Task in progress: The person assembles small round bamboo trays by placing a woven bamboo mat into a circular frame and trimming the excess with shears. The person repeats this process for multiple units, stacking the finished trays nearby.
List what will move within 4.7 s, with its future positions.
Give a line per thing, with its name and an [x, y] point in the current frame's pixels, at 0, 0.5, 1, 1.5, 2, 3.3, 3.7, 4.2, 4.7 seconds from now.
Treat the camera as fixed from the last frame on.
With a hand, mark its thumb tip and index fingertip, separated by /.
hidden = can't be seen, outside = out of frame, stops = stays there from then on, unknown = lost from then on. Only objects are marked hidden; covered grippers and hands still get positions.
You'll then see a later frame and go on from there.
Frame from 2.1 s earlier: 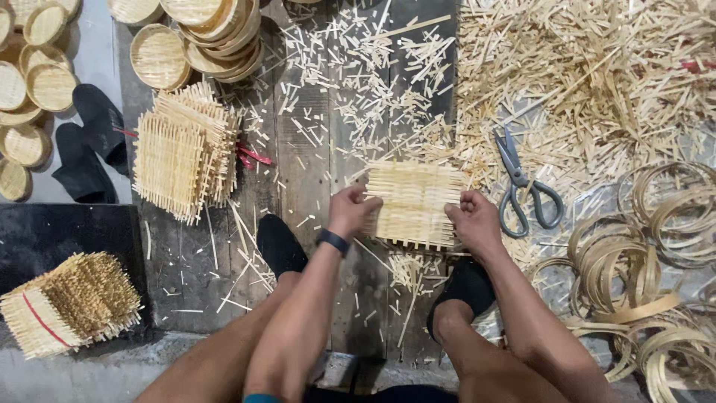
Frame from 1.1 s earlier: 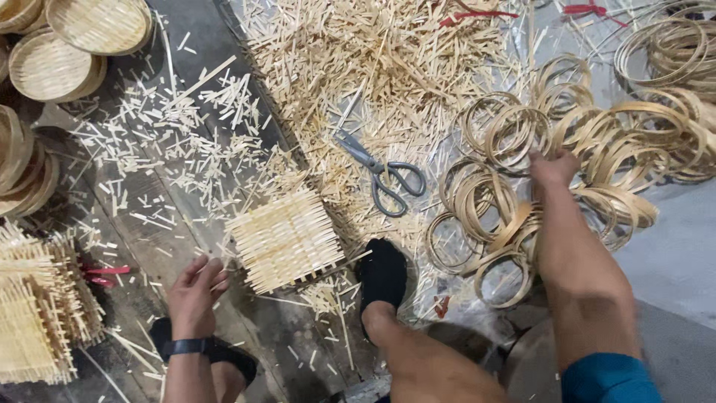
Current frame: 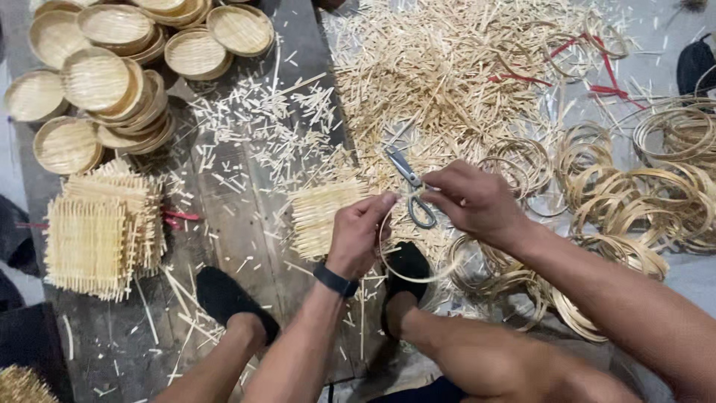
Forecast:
woven bamboo mat: [322, 217] [322, 217] [322, 217] [322, 217] [322, 217] [322, 217] [322, 217] [338, 217] [338, 215]
thin bamboo ring: [421, 238] [381, 272] [368, 253] [336, 230] [334, 216] [334, 217] [336, 218] stops
left hand: [389, 197]/[400, 199] [322, 193]/[347, 244] [305, 196]/[332, 224] [298, 197]/[294, 210] [304, 212]/[302, 209] [304, 217]/[298, 220] [311, 199]/[304, 191] [326, 189]/[322, 195] [326, 190]/[324, 198]
right hand: [427, 198]/[428, 189] [355, 248]/[339, 236] [329, 224]/[323, 208] [351, 187]/[365, 201] [360, 202]/[364, 202] [356, 211]/[359, 205] [347, 239]/[348, 242] [352, 223]/[356, 226] [351, 196]/[359, 204]

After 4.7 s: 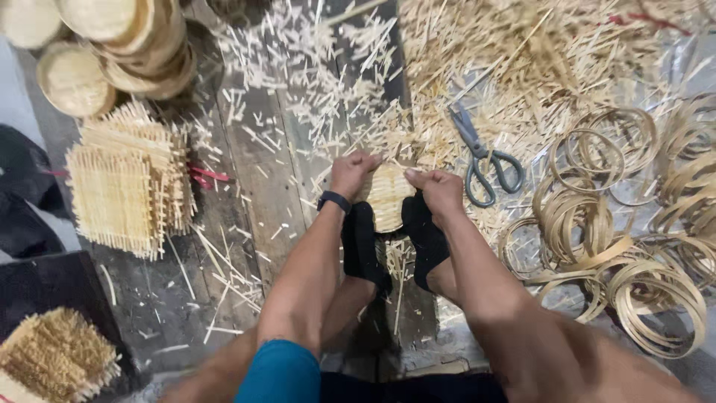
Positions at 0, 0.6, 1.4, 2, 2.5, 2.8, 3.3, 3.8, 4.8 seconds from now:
woven bamboo mat: [387, 193] [409, 234] [406, 181] [409, 183] [387, 152] [383, 150] [379, 159] hidden hidden
grey metal shears: [482, 156] [484, 166] [494, 175] [437, 224] [435, 187] [442, 181] [433, 178] [444, 182] [434, 177]
round wooden mold: hidden [377, 205] [369, 188] [379, 183] [383, 185] [383, 185] [389, 193] [386, 194] [381, 190]
left hand: [377, 162]/[373, 169] [373, 244]/[384, 227] [384, 206]/[365, 172] [390, 204]/[386, 176] [402, 202]/[387, 176] [404, 201]/[383, 175] [397, 210]/[387, 177] [382, 213]/[397, 185] [389, 210]/[369, 173]
right hand: [407, 174]/[414, 184] [502, 201]/[515, 183] [487, 175]/[487, 168] [419, 219]/[422, 227] [443, 206]/[464, 186] [456, 196]/[469, 180] [449, 195]/[466, 176] [460, 187]/[468, 174] [446, 195]/[464, 178]

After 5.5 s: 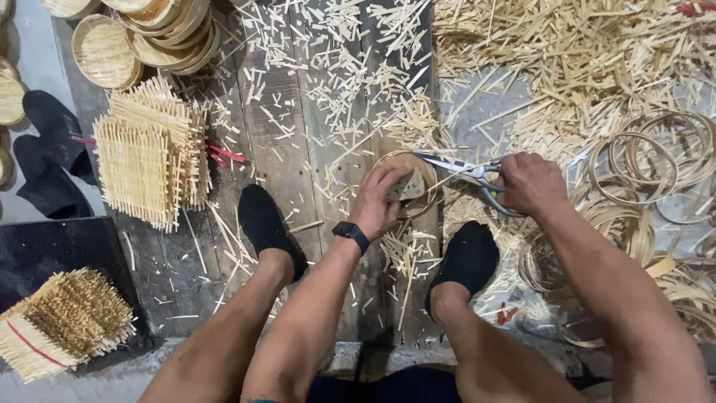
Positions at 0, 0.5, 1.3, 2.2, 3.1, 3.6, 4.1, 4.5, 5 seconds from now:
woven bamboo mat: hidden hidden hidden hidden hidden [426, 164] [417, 174] [351, 136] hidden
thin bamboo ring: hidden hidden hidden [417, 193] [423, 195] [432, 177] [416, 186] [351, 136] hidden
grey metal shears: [477, 174] [501, 153] [474, 181] [518, 151] stops
round wooden mold: [405, 185] [412, 186] [412, 190] [422, 200] [422, 200] [442, 185] [424, 205] [449, 215] [403, 195]
left hand: [390, 204]/[407, 169] [405, 210]/[408, 169] [413, 209]/[404, 172] [408, 170]/[404, 166] [400, 205]/[404, 205] [405, 188]/[402, 171] [400, 180]/[404, 170] [334, 122]/[336, 125] [390, 181]/[387, 175]
right hand: [484, 184]/[510, 177] [501, 174]/[519, 174] [483, 198]/[505, 182] [441, 189]/[442, 190] [440, 213]/[442, 221] [430, 205]/[453, 177] [427, 202]/[427, 203] [490, 209]/[452, 215] [446, 181]/[425, 179]

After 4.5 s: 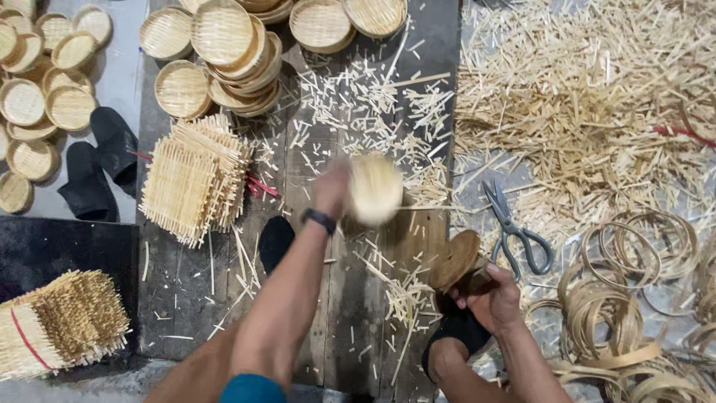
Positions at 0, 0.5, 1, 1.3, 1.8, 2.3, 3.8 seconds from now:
round wooden mold: [460, 264] [418, 243] [402, 233] [402, 233] [402, 233] [402, 233] hidden
woven bamboo mat: [176, 191] [176, 191] [186, 181] [191, 180] [293, 171] [312, 172] [312, 172]
woven bamboo mat: hidden hidden hidden hidden [180, 182] [255, 169] [419, 225]
left hand: [361, 175]/[361, 177] [402, 232]/[399, 227] [241, 199]/[175, 175] [219, 205]/[201, 183] [305, 201]/[291, 195] [235, 179]/[234, 184] [362, 205]/[348, 193]
right hand: [493, 266]/[459, 268] [455, 237]/[434, 234] [439, 264]/[432, 273] [444, 273]/[436, 276] [442, 266]/[433, 267] [446, 257]/[441, 256] [663, 288]/[672, 291]

